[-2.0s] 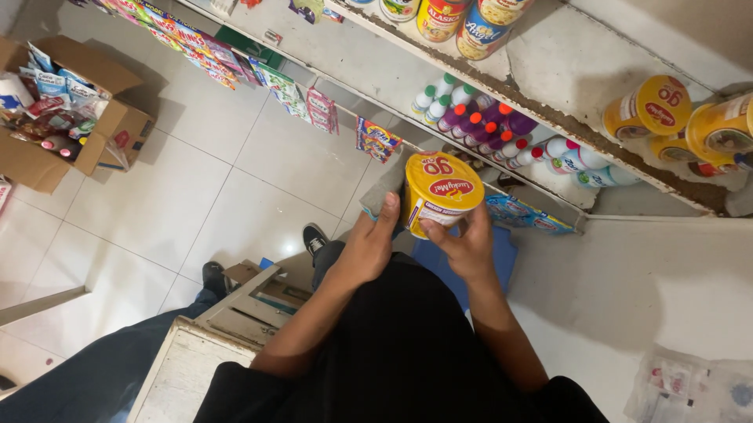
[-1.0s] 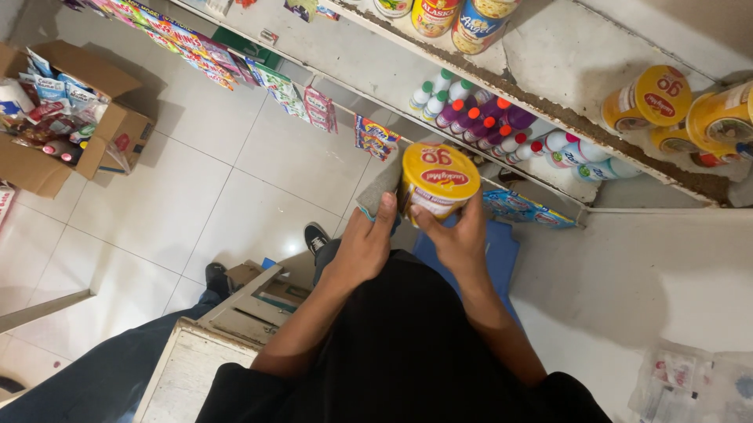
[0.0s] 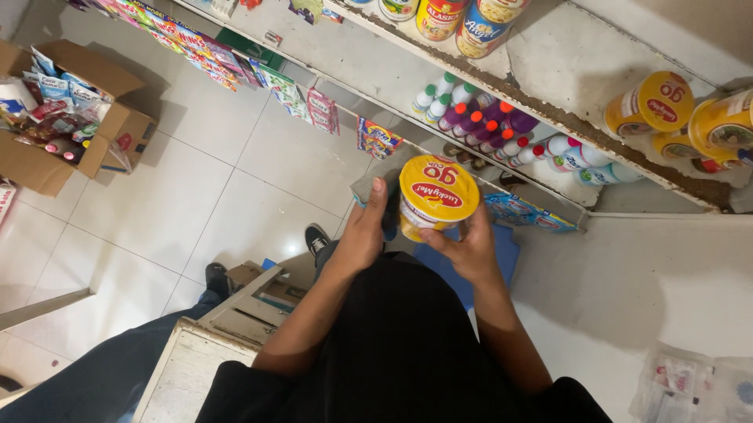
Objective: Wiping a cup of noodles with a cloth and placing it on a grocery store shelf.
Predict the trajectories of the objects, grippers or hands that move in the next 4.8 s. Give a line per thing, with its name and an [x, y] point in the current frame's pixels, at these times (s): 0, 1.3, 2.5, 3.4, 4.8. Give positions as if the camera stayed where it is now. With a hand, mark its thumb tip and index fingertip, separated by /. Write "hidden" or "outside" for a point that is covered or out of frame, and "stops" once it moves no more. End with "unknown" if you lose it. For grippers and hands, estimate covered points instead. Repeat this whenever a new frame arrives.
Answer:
yellow Lucky Me noodle cup: [437, 197] [430, 199] [425, 200] [439, 184] [403, 187]
grey cloth with blue edge: [380, 182] [380, 181] [372, 182] [381, 185] [338, 187]
left hand: [386, 169]/[396, 166] [399, 167]/[411, 175] [386, 170]/[396, 172] [405, 158]/[408, 166] [346, 175]/[361, 174]
right hand: [413, 238]/[447, 187] [404, 242]/[434, 197] [401, 240]/[422, 204] [404, 215]/[448, 171] [375, 222]/[415, 182]

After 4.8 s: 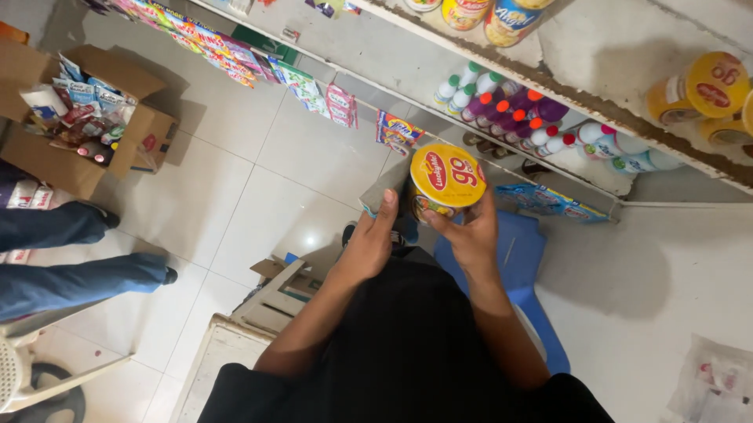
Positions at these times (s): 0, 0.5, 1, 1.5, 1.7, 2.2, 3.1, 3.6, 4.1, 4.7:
yellow Lucky Me noodle cup: [446, 182] [412, 186] [385, 193] [364, 190] [363, 201] [376, 190] [375, 190] [347, 203] [362, 193] [361, 200]
grey cloth with blue edge: [387, 188] [347, 189] [316, 200] [310, 201] [304, 203] [306, 200] [306, 199] [290, 204] [305, 200] [304, 199]
left hand: [400, 178]/[406, 173] [351, 180]/[367, 179] [315, 185]/[339, 185] [305, 183]/[336, 174] [302, 186]/[340, 184] [306, 194]/[336, 181] [305, 193]/[334, 183] [290, 188]/[336, 214] [299, 199]/[332, 189] [304, 197]/[342, 193]
right hand: [418, 219]/[458, 176] [386, 223]/[426, 178] [360, 231]/[409, 182] [348, 242]/[399, 182] [352, 249]/[388, 183] [351, 234]/[402, 176] [343, 239]/[399, 170] [340, 253]/[367, 183] [335, 237]/[390, 172] [345, 244]/[381, 181]

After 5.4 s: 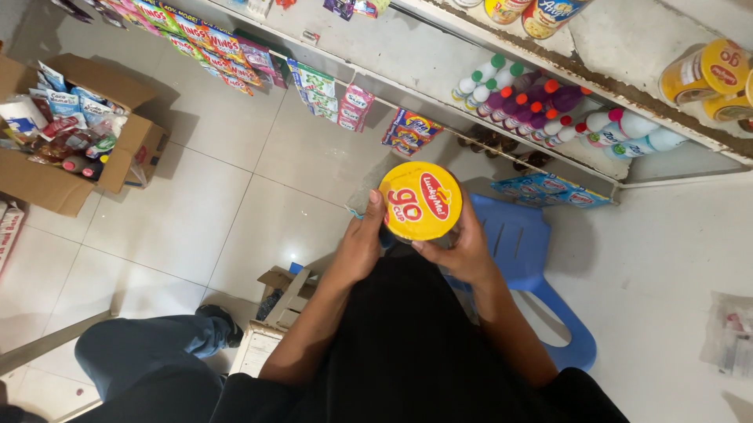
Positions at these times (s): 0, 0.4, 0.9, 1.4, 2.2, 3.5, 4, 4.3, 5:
yellow Lucky Me noodle cup: [420, 202] [426, 199] [434, 195] [446, 186] [414, 208] [424, 192] [435, 184] [429, 190] [432, 189]
grey cloth with blue edge: [366, 197] [369, 198] [374, 197] [385, 192] [360, 194] [368, 193] [377, 190] stops
left hand: [375, 196]/[398, 194] [375, 198]/[391, 191] [384, 183]/[395, 181] [396, 190]/[402, 184] [370, 195]/[388, 188] [390, 205]/[397, 180] [392, 203]/[401, 178] [384, 212]/[391, 183] [380, 220]/[397, 204]
right hand: [409, 248]/[436, 184] [408, 241]/[439, 186] [419, 235]/[445, 187] [421, 221]/[456, 177] [399, 257]/[419, 197] [404, 234]/[435, 184] [411, 222]/[446, 179] [406, 232]/[439, 184] [406, 231]/[440, 185]

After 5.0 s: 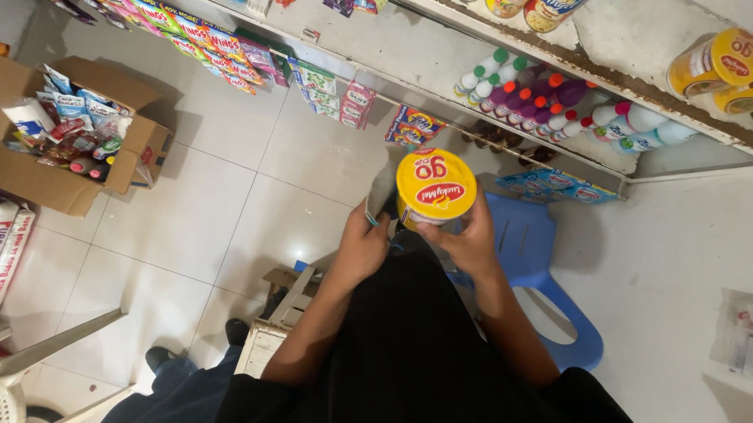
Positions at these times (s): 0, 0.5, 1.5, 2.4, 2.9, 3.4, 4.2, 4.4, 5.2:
left hand: [383, 219]/[400, 203] [380, 217]/[387, 173] [378, 214]/[390, 181] [380, 214]/[393, 177] [396, 211]/[408, 210] [390, 216]/[398, 228] [389, 209]/[402, 212] [388, 213]/[400, 212] [387, 217]/[395, 223]

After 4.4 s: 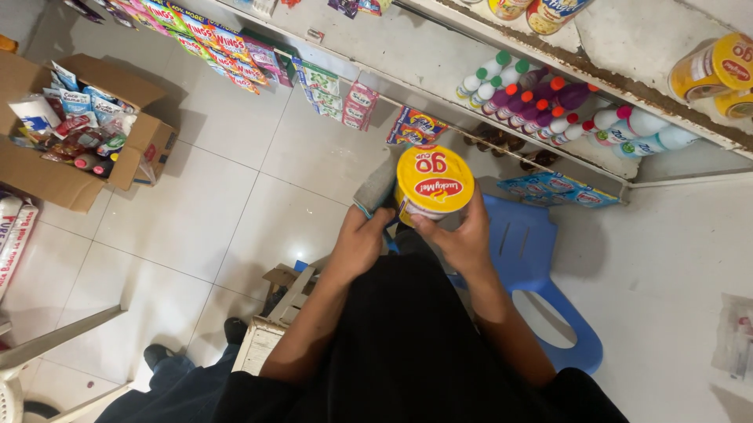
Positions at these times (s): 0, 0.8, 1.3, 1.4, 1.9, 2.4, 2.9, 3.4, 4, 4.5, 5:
yellow Lucky Me noodle cup: [434, 184] [435, 181] [443, 179] [448, 176] [430, 188] [439, 182] [437, 188] [434, 191] [428, 182] [436, 187] [431, 189]
left hand: [391, 212]/[402, 211] [390, 216]/[398, 222] [395, 217]/[411, 207] [400, 219]/[410, 182] [396, 211]/[403, 222] [398, 213]/[402, 226] [399, 213]/[400, 229] [400, 213]/[397, 234] [393, 212]/[397, 225] [398, 212]/[410, 218] [393, 210]/[411, 206]
right hand: [407, 222]/[443, 181] [404, 220]/[449, 175] [416, 215]/[458, 173] [419, 212]/[463, 170] [413, 230]/[457, 170] [421, 218]/[466, 168] [422, 223]/[467, 170] [418, 224]/[463, 172] [412, 231]/[465, 173] [415, 228]/[447, 184] [416, 230]/[453, 172]

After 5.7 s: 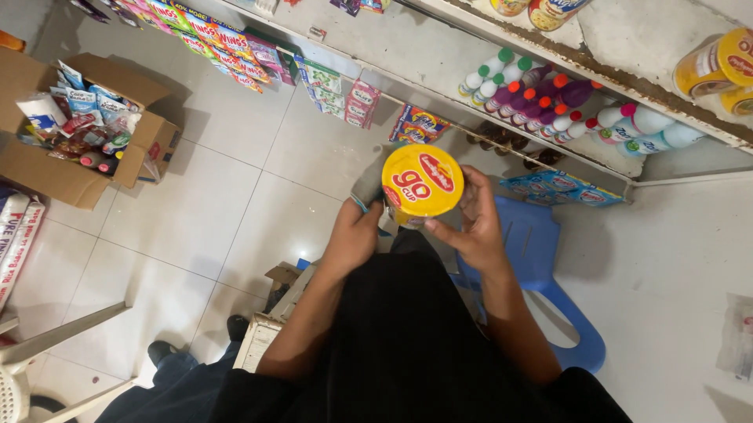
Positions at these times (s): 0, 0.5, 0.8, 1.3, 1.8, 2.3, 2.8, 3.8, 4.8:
yellow Lucky Me noodle cup: [422, 184] [430, 187] [440, 181] [444, 181] [444, 184] [437, 192] [441, 185] [447, 188] [441, 181]
grey cloth with blue edge: [369, 183] [379, 186] [386, 187] [389, 189] [384, 192] [381, 190] [385, 188] [393, 186] [385, 183]
left hand: [378, 209]/[390, 178] [389, 216]/[403, 189] [389, 216]/[405, 200] [394, 221]/[409, 198] [390, 226]/[406, 204] [389, 217]/[407, 190] [392, 214]/[399, 168] [397, 218]/[411, 175] [403, 207]/[410, 183]
right hand: [421, 228]/[457, 172] [416, 225]/[452, 170] [415, 218]/[458, 168] [414, 223]/[476, 159] [429, 229]/[487, 164] [417, 236]/[451, 179] [417, 226]/[451, 179] [424, 224]/[454, 185] [426, 220]/[476, 166]

